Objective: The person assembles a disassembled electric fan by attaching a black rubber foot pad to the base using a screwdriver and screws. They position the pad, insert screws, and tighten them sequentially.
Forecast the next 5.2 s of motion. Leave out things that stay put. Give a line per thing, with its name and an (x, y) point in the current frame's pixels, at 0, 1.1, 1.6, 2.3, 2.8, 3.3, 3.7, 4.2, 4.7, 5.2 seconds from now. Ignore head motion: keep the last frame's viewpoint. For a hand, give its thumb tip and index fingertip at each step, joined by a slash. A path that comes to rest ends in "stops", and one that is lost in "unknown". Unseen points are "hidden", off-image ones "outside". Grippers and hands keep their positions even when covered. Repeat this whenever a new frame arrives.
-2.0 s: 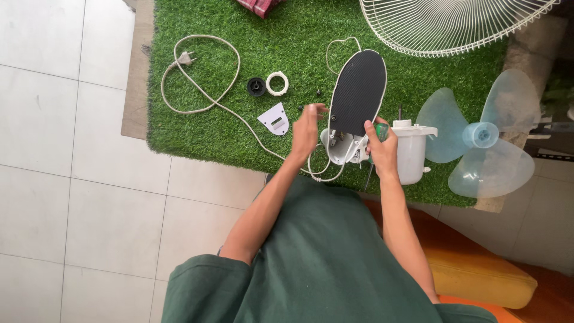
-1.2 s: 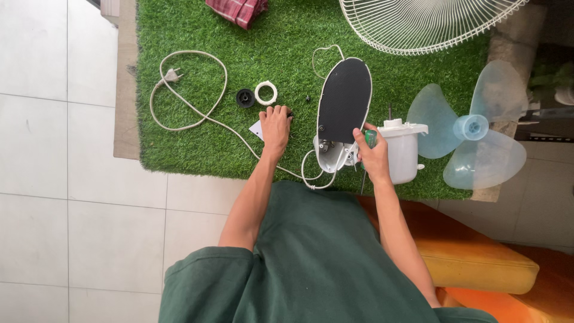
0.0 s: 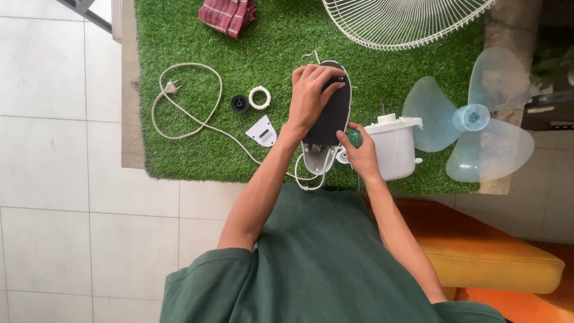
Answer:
green-handled screwdriver: (355, 142) (353, 141) (354, 142) (353, 142) (353, 142) (352, 142) (355, 142) (355, 142) (381, 132) (404, 88)
right hand: (338, 133)/(343, 126) (337, 134)/(342, 127) (338, 134)/(342, 127) (337, 135)/(342, 128) (336, 135)/(341, 128) (337, 135)/(341, 128) (338, 135)/(342, 127) (338, 134)/(342, 128) (376, 115)/(371, 125) (462, 79)/(440, 78)

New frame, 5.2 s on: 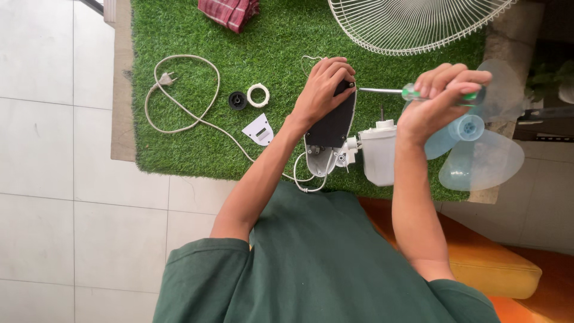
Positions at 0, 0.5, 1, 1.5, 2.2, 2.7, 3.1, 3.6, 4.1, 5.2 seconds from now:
green-handled screwdriver: (416, 92) (399, 88) (398, 88) (399, 87) (397, 86) (385, 86) (381, 89) (374, 90) (375, 85) (373, 84)
right hand: (475, 88)/(452, 85) (438, 84)/(426, 79) (435, 84)/(424, 79) (439, 82)/(426, 78) (434, 80)/(423, 76) (426, 95)/(402, 74) (395, 88)/(406, 76) (396, 97)/(389, 81) (408, 90)/(384, 71) (396, 91)/(390, 72)

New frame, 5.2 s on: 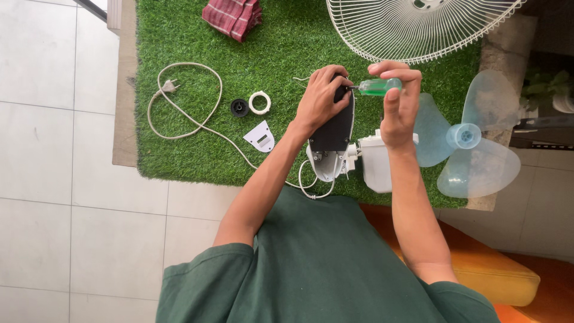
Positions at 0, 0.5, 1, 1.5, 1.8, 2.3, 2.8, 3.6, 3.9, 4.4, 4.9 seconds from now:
right hand: (393, 93)/(387, 76) (390, 95)/(386, 72) (384, 100)/(378, 83) (386, 91)/(396, 69) (406, 90)/(391, 64) (382, 96)/(397, 77) (418, 87)/(388, 67) (384, 92)/(400, 79) (424, 89)/(392, 73) (394, 90)/(396, 73) (409, 87)/(387, 61)

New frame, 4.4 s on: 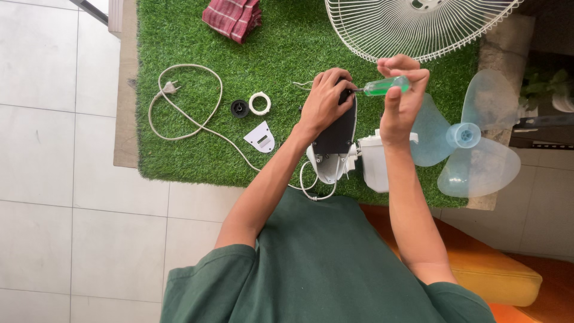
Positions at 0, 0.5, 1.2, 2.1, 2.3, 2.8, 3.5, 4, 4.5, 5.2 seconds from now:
green-handled screwdriver: (376, 88) (376, 85) (374, 85) (378, 90) (378, 86) (380, 85) (389, 89) (384, 87) (387, 95) (413, 110)
right hand: (394, 90)/(396, 74) (409, 88)/(387, 62) (393, 92)/(401, 75) (414, 101)/(409, 62) (409, 90)/(398, 63) (394, 83)/(417, 74) (408, 85)/(422, 78) (417, 90)/(408, 72) (404, 83)/(422, 87) (450, 95)/(443, 92)

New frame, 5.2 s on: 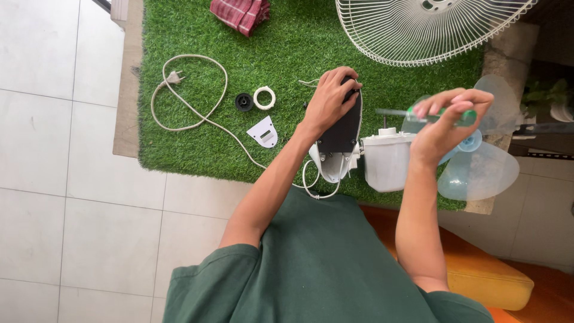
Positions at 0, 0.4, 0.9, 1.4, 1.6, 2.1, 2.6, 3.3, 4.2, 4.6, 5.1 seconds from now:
green-handled screwdriver: (422, 115) (379, 139) (367, 141) (367, 142) (366, 143) (364, 148) stops
small black rubber foot with screw: (305, 105) (305, 105) (305, 105) (305, 105) (305, 105) (306, 106) (306, 91) (327, 94) stops
left hand: (357, 96)/(356, 86) (357, 95)/(355, 86) (312, 79)/(316, 70) (299, 117)/(296, 107) (303, 114)/(305, 102) (308, 109)/(307, 102) (309, 96)/(306, 90) (326, 99)/(325, 89) (326, 100)/(327, 88) (331, 100)/(331, 88) (331, 100)/(330, 87)
right hand: (461, 102)/(452, 98) (358, 122)/(374, 106) (346, 129)/(357, 119) (347, 130)/(358, 121) (347, 132)/(358, 124) (343, 136)/(354, 129) stops

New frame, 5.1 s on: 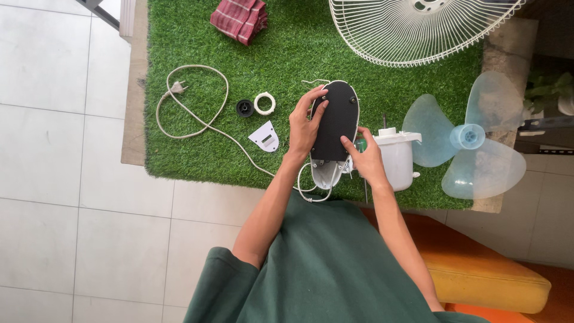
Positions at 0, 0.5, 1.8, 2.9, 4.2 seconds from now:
green-handled screwdriver: (361, 148) (361, 148) (358, 101) (362, 99) (341, 94)
right hand: (342, 139)/(352, 130) (341, 140)/(350, 130) (381, 99)/(386, 91) (388, 96)/(390, 88) (373, 93)/(348, 87)

